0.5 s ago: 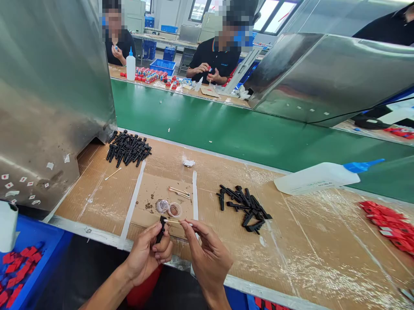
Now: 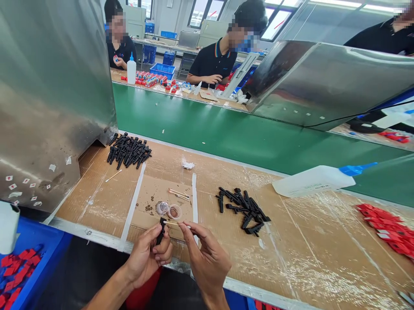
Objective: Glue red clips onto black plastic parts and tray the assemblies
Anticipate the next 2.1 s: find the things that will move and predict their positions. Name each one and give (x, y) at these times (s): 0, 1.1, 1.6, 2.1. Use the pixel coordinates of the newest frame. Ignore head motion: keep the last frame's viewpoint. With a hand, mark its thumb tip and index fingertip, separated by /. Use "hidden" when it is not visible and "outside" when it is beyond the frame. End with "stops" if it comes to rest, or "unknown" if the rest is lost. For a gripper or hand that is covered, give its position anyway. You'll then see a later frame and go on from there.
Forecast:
right hand: (183, 230)/(183, 225) (184, 231)/(183, 228) (183, 231)/(181, 228) (192, 226)/(194, 220)

